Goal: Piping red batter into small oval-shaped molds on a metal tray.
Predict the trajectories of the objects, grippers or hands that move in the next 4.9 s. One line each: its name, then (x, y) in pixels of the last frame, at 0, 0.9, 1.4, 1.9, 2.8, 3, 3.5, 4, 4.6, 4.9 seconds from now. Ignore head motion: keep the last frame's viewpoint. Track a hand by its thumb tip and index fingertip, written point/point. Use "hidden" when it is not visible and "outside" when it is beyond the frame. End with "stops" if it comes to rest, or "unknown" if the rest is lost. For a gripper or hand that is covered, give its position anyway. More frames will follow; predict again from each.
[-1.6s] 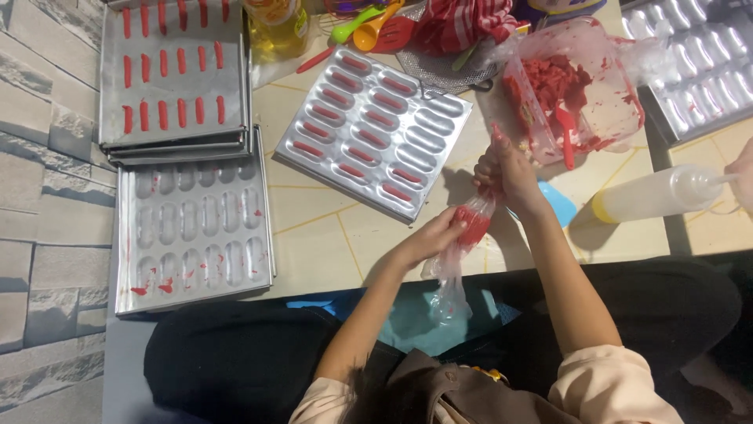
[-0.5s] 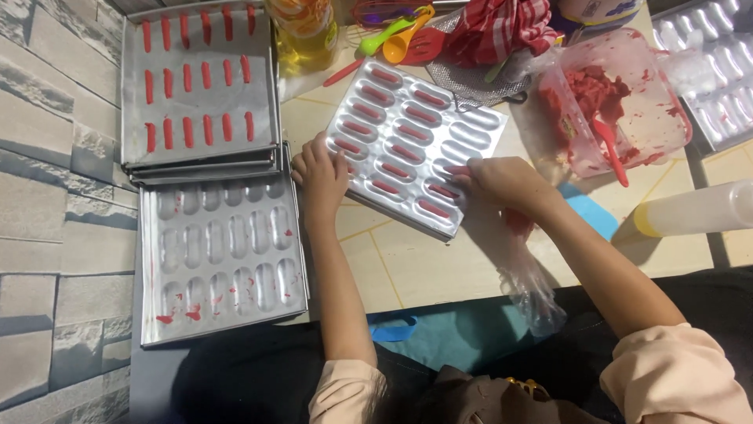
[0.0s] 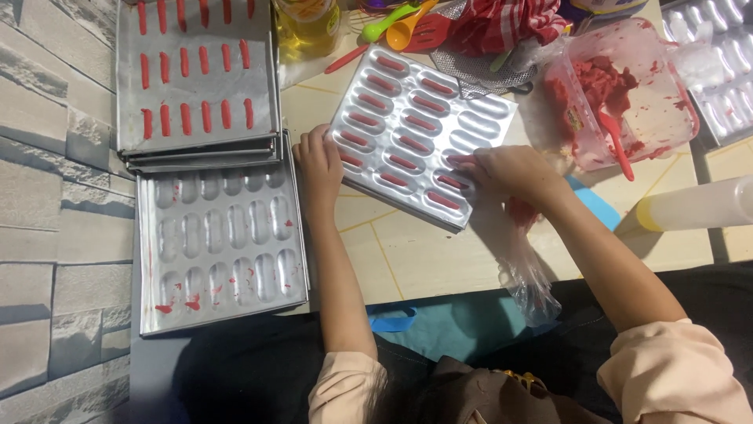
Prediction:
clear piping bag of red batter: (519, 213) (523, 214) (527, 213) (529, 213) (532, 214) (535, 213) (533, 198) (530, 194) stops
right hand: (467, 165)/(488, 169) (469, 169)/(490, 175) (475, 171)/(490, 175) (478, 174)/(492, 177) (482, 178)/(494, 178) (492, 180)/(502, 180) (488, 151)/(494, 141) (488, 156)/(490, 145) (476, 162)/(478, 148) (471, 164)/(477, 149)

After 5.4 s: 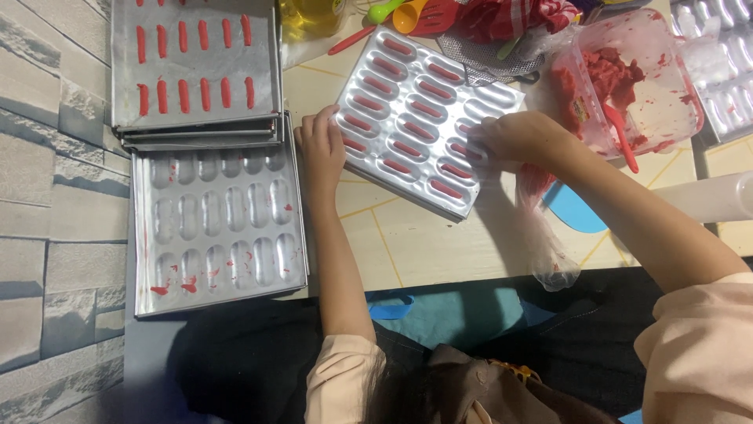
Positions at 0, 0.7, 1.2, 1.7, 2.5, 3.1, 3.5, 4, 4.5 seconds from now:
clear piping bag of red batter: (534, 181) (538, 187) (542, 186) (547, 178) (531, 165) stops
right hand: (486, 148)/(486, 141) (525, 156)/(501, 151) (539, 161)/(508, 155) (508, 137)/(516, 135) (490, 125)/(503, 114) (508, 135)/(489, 123) (497, 141)/(490, 109) (502, 141)/(491, 114) (500, 140)/(495, 119)

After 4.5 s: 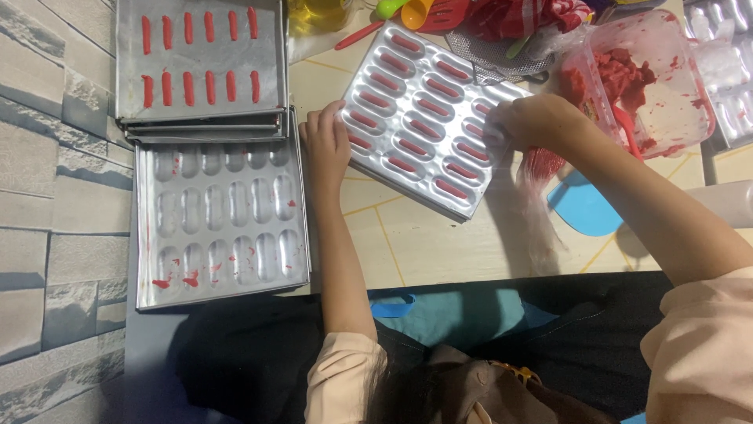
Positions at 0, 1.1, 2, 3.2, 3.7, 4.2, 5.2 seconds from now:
clear piping bag of red batter: (541, 165) (546, 168) (529, 188) (517, 191) (516, 190) (507, 229) (518, 221)
metal tray with oval molds: (431, 119) (430, 122) (430, 128) (431, 127) (431, 125) (433, 133) (427, 145)
left hand: (338, 119)/(346, 103) (337, 119)/(344, 103) (338, 120)/(341, 104) (340, 121)/(340, 106) (338, 117)/(341, 104) (329, 117)/(339, 120) (332, 118)/(343, 118)
right hand: (508, 141)/(503, 120) (550, 143)/(515, 137) (533, 164)/(549, 144) (560, 144)/(551, 138) (562, 145)/(547, 144) (526, 179)/(512, 166) (534, 151)/(525, 155)

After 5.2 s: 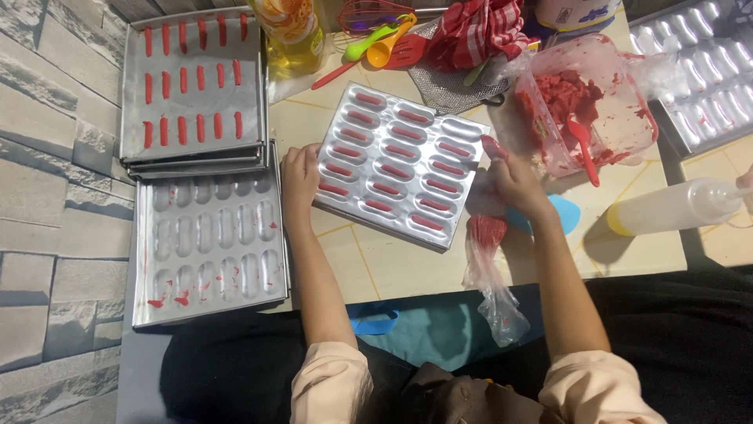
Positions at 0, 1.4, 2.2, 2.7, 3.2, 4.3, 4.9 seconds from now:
clear piping bag of red batter: (486, 230) (499, 184) (501, 182) (503, 180) (508, 181) (514, 184) (485, 215)
right hand: (491, 163)/(487, 169) (481, 131)/(482, 132) (465, 142)/(474, 139) (473, 146)/(479, 139) (486, 141)/(486, 140) (528, 152)/(506, 153) (497, 152)/(495, 156)

